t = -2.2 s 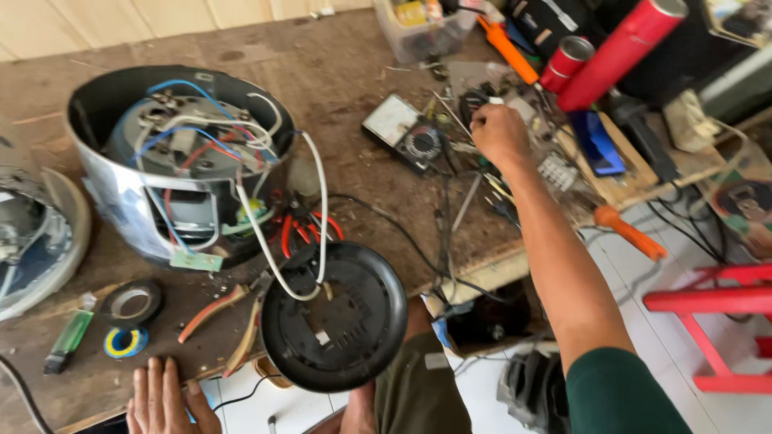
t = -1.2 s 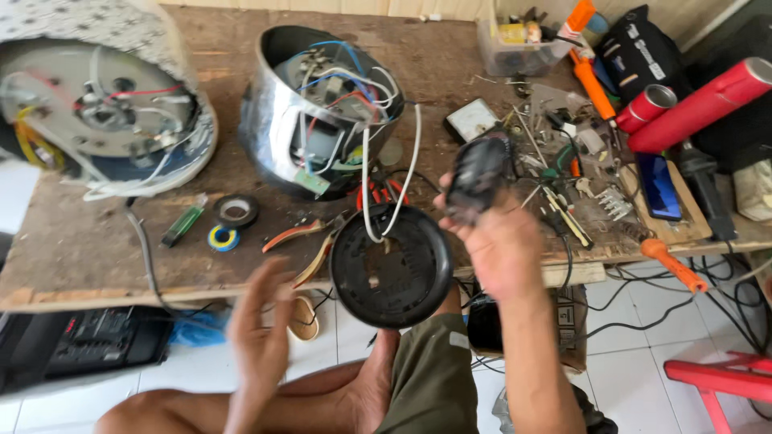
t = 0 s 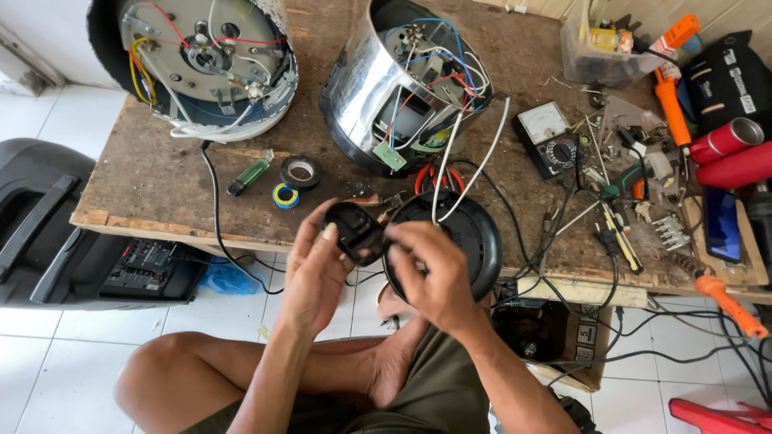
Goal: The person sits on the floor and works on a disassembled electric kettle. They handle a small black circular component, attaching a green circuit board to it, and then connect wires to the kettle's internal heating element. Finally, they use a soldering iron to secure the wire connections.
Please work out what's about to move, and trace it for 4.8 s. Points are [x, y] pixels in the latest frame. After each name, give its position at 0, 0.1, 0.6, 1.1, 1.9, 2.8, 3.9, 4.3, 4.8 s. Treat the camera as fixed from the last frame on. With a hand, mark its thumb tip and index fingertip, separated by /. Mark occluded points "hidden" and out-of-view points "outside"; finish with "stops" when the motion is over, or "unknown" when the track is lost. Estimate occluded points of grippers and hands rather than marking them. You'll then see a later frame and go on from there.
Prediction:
black oval plastic control panel: [357, 231] [359, 238] [291, 272] [312, 278] [317, 281] [351, 169] [356, 163] [356, 155] [355, 150]
small green circuit board: [390, 156] [390, 156] [390, 156] [390, 156] [390, 156] [384, 158] [384, 150] [375, 148] [365, 150]
left hand: [330, 230]/[333, 201] [332, 234]/[333, 206] [284, 246]/[282, 227] [310, 253]/[307, 233] [310, 274]/[302, 246] [338, 171]/[330, 149] [341, 173]/[326, 152] [360, 177]/[337, 152] [355, 163]/[334, 136]
right hand: [391, 247]/[384, 233] [406, 221]/[401, 206] [311, 352]/[299, 334] [483, 324]/[477, 326] [474, 253]/[474, 246] [396, 169]/[395, 162] [396, 165]/[395, 157] [369, 167]/[368, 157] [374, 166]/[365, 153]

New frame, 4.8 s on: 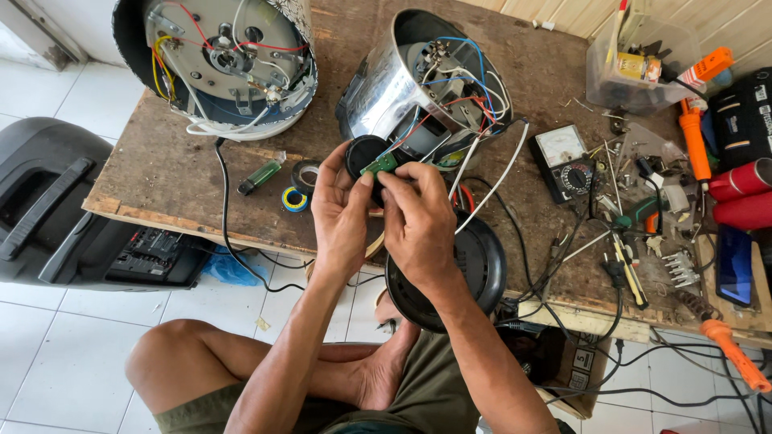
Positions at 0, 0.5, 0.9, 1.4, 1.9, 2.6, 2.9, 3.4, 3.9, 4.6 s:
black oval plastic control panel: [369, 163] [375, 163] [383, 164] [381, 164] [382, 165] [373, 174] [386, 177] [390, 178] [393, 178] [393, 190]
small green circuit board: [380, 165] [382, 171] [385, 176] [395, 171] [405, 172] [413, 172] [411, 174] [408, 173] [412, 173] [404, 177]
left hand: [369, 177]/[350, 147] [362, 168]/[358, 146] [377, 173]/[364, 140] [380, 185]/[366, 147] [373, 182]/[358, 142] [347, 180]/[367, 168] [390, 174]/[396, 168] [393, 170]/[397, 172] [396, 174]/[403, 173] [386, 172]/[391, 173]
right hand: [388, 184]/[380, 171] [376, 192]/[380, 165] [384, 191]/[393, 163] [393, 189]/[398, 164] [418, 184]/[410, 164] [429, 185]/[423, 173] [429, 187]/[420, 178] [411, 194]/[415, 184] [417, 183]/[424, 180] [422, 179]/[420, 163]

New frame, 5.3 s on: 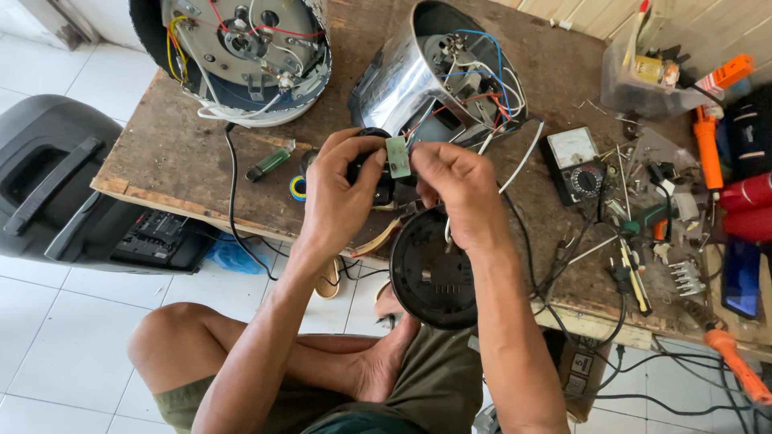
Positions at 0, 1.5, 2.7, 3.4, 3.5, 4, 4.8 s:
black oval plastic control panel: [376, 165] [417, 148] stops
small green circuit board: [397, 157] [422, 150] [416, 146] stops
left hand: [379, 153]/[385, 142] [403, 141]/[403, 120] [405, 151]/[407, 110] [403, 151]/[399, 106] [404, 148]/[399, 104] [404, 146]/[399, 101] [403, 145]/[402, 108]
right hand: [417, 153]/[407, 159] [441, 170]/[420, 148] [435, 157]/[441, 147] [429, 154]/[440, 144] [431, 153]/[441, 144] [422, 138]/[434, 142] [424, 145]/[439, 134]

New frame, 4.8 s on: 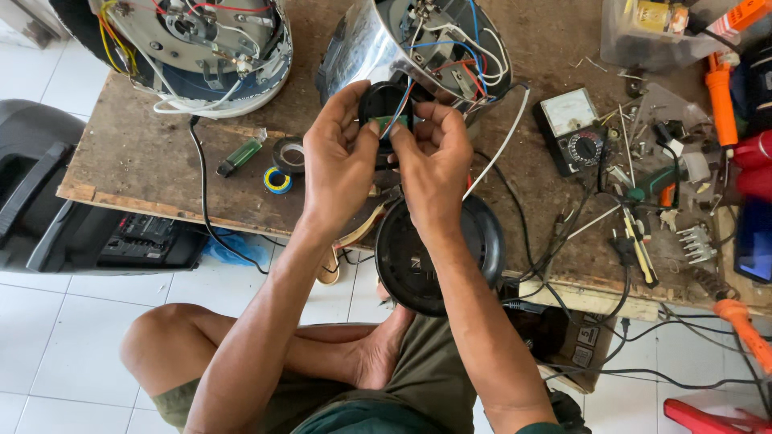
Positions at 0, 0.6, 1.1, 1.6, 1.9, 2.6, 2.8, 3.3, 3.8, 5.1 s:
black oval plastic control panel: [386, 121] [390, 123] [393, 125] [395, 128] [397, 130] [393, 126] [395, 123] [396, 118] [405, 117] [396, 132]
small green circuit board: [388, 125] [395, 127] [400, 128] [399, 131] [400, 134] [396, 127] [400, 127] [403, 126] [406, 124] [391, 135]
left hand: [374, 125]/[368, 83] [380, 122]/[373, 84] [387, 127]/[380, 92] [380, 137]/[382, 97] [379, 155]/[384, 94] [382, 140]/[375, 90] [377, 145]/[382, 93] [378, 142]/[382, 96] [381, 143]/[394, 91] [382, 158]/[386, 98]
right hand: [396, 124]/[412, 109] [425, 126]/[424, 111] [401, 128]/[422, 112] [402, 127]/[421, 112] [407, 128]/[423, 112] [406, 130]/[421, 110] [389, 133]/[432, 107] [388, 128]/[426, 109] [399, 128]/[432, 106] [403, 127]/[405, 132]

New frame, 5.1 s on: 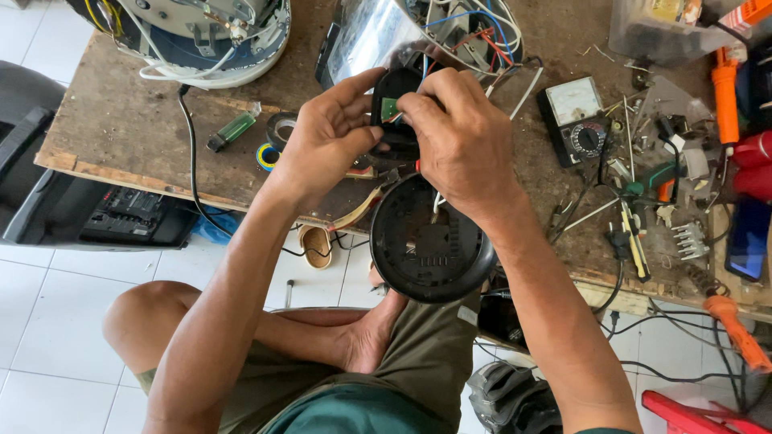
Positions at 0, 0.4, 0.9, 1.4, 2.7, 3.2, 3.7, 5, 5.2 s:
black oval plastic control panel: [397, 108] [397, 116] [396, 111] [395, 109] [391, 126] [388, 133] [382, 127] [404, 115] [405, 115]
small green circuit board: [392, 110] [399, 101] [394, 101] [408, 95] [434, 145] [419, 147] [415, 127] [405, 114] [406, 114]
left hand: [381, 135]/[387, 71] [379, 130]/[391, 81] [381, 130]/[391, 73] [376, 129]/[386, 72] [370, 139]/[382, 91] [372, 147]/[379, 103] [368, 135]/[375, 92] [392, 125]/[398, 79] [394, 125]/[401, 80]
right hand: [405, 102]/[407, 107] [415, 98]/[411, 94] [414, 96]/[407, 94] [432, 82]/[420, 78] [443, 147]/[448, 125] [437, 147]/[429, 137] [409, 139]/[410, 119] [417, 122]/[410, 119] [419, 122]/[413, 118]

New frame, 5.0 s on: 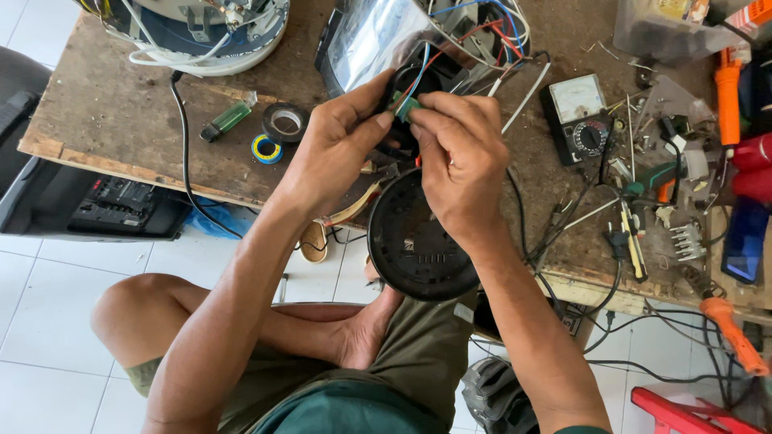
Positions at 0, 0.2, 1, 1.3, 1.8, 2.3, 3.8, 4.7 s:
black oval plastic control panel: [404, 108] [406, 109] [407, 107] [413, 109] [414, 107] [413, 105] [391, 126] [396, 111]
small green circuit board: [405, 107] [407, 108] [409, 111] [416, 115] [412, 111] [417, 108] [415, 123] [416, 121]
left hand: [392, 119]/[399, 71] [393, 119]/[401, 72] [406, 112]/[409, 86] [409, 112]/[413, 85] [418, 109]/[411, 93] [417, 106]/[411, 87] [387, 131]/[409, 84] [393, 126]/[410, 75]
right hand: [418, 117]/[411, 113] [421, 116]/[415, 112] [425, 125]/[464, 71] [431, 128]/[429, 103] [422, 115]/[427, 115] [424, 113]/[427, 108] [425, 116]/[416, 108] [424, 111]/[419, 100]

